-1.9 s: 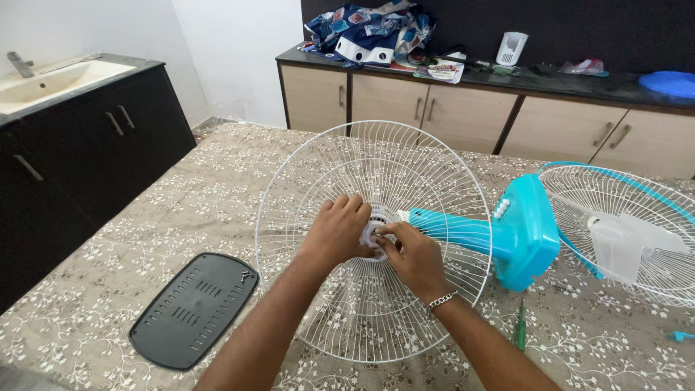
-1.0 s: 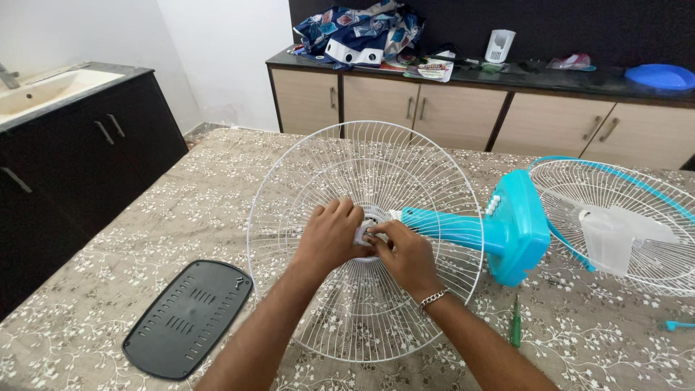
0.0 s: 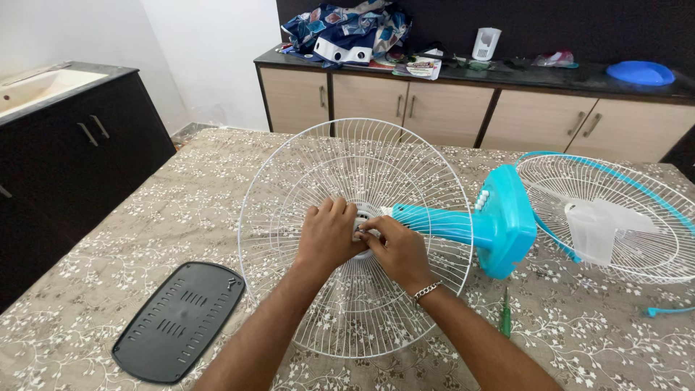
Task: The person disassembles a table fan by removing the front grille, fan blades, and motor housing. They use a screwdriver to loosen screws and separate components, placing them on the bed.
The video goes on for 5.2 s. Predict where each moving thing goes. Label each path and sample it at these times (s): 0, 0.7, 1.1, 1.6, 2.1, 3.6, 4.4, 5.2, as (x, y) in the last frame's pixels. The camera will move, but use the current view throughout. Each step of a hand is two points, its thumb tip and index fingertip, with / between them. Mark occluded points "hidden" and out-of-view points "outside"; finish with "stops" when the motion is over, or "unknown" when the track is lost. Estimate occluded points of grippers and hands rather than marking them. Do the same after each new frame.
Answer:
white plastic lock nut: (357, 229) (358, 229) (359, 227) (356, 228) (357, 232) (360, 229) (600, 239) (565, 230)
left hand: (365, 246)/(348, 218) (365, 244)/(361, 211) (368, 255)/(344, 216) (363, 251)/(340, 223) (362, 254)/(364, 216) (349, 246)/(352, 235) (355, 236)/(351, 228) (356, 249)/(353, 244)
right hand: (362, 237)/(366, 228) (367, 230)/(368, 220) (367, 230)/(368, 223) (362, 230)/(369, 221) (362, 231)/(368, 223) (361, 228)/(366, 215) (586, 243)/(606, 232) (472, 213)/(488, 200)

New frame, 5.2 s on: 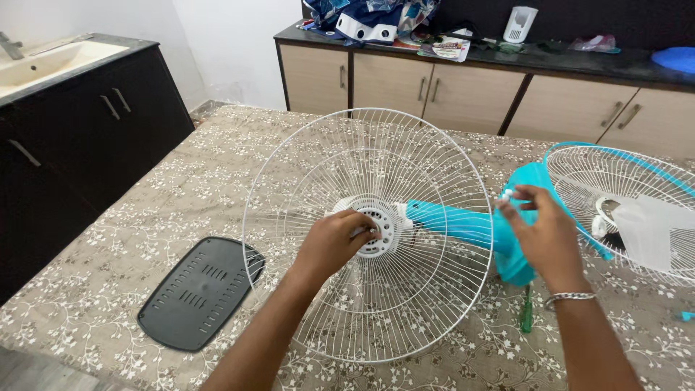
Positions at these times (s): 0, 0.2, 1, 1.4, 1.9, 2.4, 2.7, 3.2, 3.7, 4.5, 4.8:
white wire rear fan grille: (370, 230) (367, 250) (370, 289) (382, 272) (588, 130) (672, 188) (649, 213) (648, 203) stops
turquoise fan body with white motor: (455, 223) (455, 223) (455, 223) (455, 223) (466, 252) (473, 247) (472, 238) (468, 236) (463, 236) (462, 236) (461, 228)
left hand: (376, 235)/(373, 230) (364, 255)/(370, 236) (263, 220)/(279, 225) (280, 234)/(286, 210) (340, 244)/(310, 243) (369, 245)/(326, 237) (369, 228)/(323, 224) (360, 231)/(329, 211) (356, 246)/(355, 219) (367, 283)/(371, 275) (368, 261)/(368, 258)
right hand: (501, 205)/(519, 191) (456, 229)/(480, 207) (469, 224)/(466, 220) (510, 206)/(495, 209) outside/(692, 197) outside outside outside (395, 319)/(397, 303) (412, 311)/(411, 300) (413, 302)/(414, 300)

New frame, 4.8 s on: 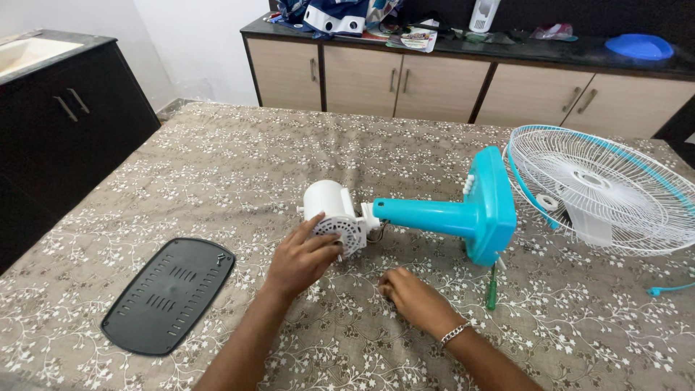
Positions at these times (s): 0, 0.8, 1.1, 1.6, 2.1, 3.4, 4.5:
turquoise fan body with white motor: (426, 215) (425, 201) (422, 203) (422, 209) (420, 213) (419, 210) (397, 135)
left hand: (337, 253)/(338, 251) (333, 192)/(323, 172) (334, 194)/(302, 165) (336, 247)/(310, 191) (332, 254)/(309, 208) (337, 226)/(313, 201) (285, 142)/(261, 118)
right hand: (384, 290)/(385, 288) (475, 244)/(479, 254) (446, 243)/(495, 232) (462, 234)/(488, 227) (459, 239)/(480, 223) (456, 243)/(486, 232) (440, 173)/(470, 153)

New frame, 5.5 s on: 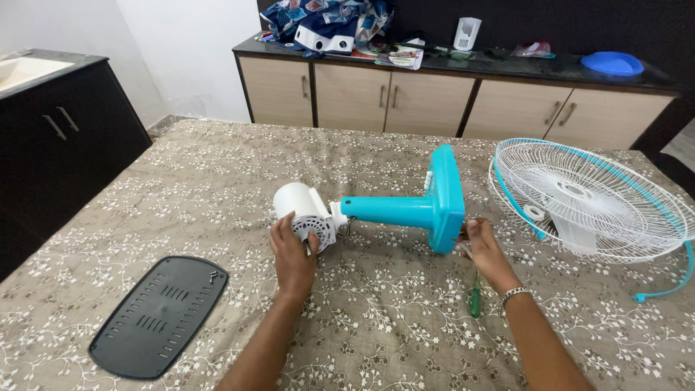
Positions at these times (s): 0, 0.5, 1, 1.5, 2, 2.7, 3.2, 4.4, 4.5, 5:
green screwdriver: (476, 296) (476, 296) (476, 296) (476, 296) (476, 296) (480, 299) (493, 247) (480, 209) (480, 209) (475, 208)
left hand: (313, 233)/(290, 214) (314, 240)/(289, 221) (315, 241)/(291, 221) (315, 242)/(291, 222) (320, 242)/(288, 220) (324, 251)/(306, 226) (321, 233)/(287, 208) (320, 267)/(286, 211) (318, 265)/(290, 214) (327, 248)/(280, 208)
right hand: (472, 225)/(479, 223) (528, 265)/(541, 261) (546, 271)/(565, 267) (523, 266)/(526, 259) (527, 266)/(534, 257) (473, 293)/(477, 283) (461, 252)/(482, 238) (452, 202)/(475, 206) (452, 203)/(474, 207) (448, 207)/(471, 217)

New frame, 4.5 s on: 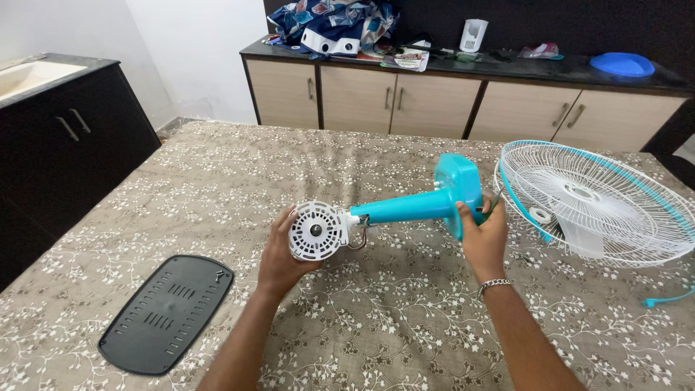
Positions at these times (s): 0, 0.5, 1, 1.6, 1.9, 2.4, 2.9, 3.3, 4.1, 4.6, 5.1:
green screwdriver: (488, 209) (484, 207) (465, 235) (359, 270) (338, 263) (339, 255) (318, 252) (321, 249) stops
left hand: (324, 264)/(296, 213) (333, 248)/(287, 207) (336, 253)/(287, 222) stops
right hand: (458, 203)/(480, 207) (454, 207)/(478, 218) (441, 236)/(457, 235) (357, 276)/(352, 258) (342, 268)/(337, 256) (326, 258)/(334, 250) (311, 260)/(312, 245) (319, 266)/(313, 249) (327, 259)/(319, 240) (329, 267)/(314, 253) (331, 265)/(328, 252)

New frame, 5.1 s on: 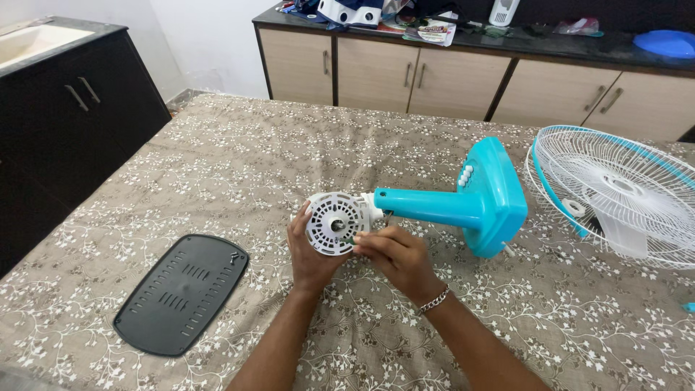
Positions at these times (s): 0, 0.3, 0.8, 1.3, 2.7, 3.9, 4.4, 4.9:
green screwdriver: (352, 238) (350, 237) (350, 236) (350, 237) (354, 240) (368, 239) hidden hidden
left hand: (358, 245)/(311, 210) (357, 245)/(312, 211) (358, 245)/(310, 211) (359, 247)/(312, 210) (358, 242)/(313, 210) (361, 243)/(313, 205) (350, 228)/(305, 185) (352, 233)/(308, 191)
right hand: (359, 256)/(358, 242) (360, 255)/(351, 248) (358, 256)/(349, 243) (348, 257)/(341, 238) (346, 264)/(343, 246) (372, 247)/(368, 239) (315, 303)/(315, 287) (351, 286)/(348, 284)

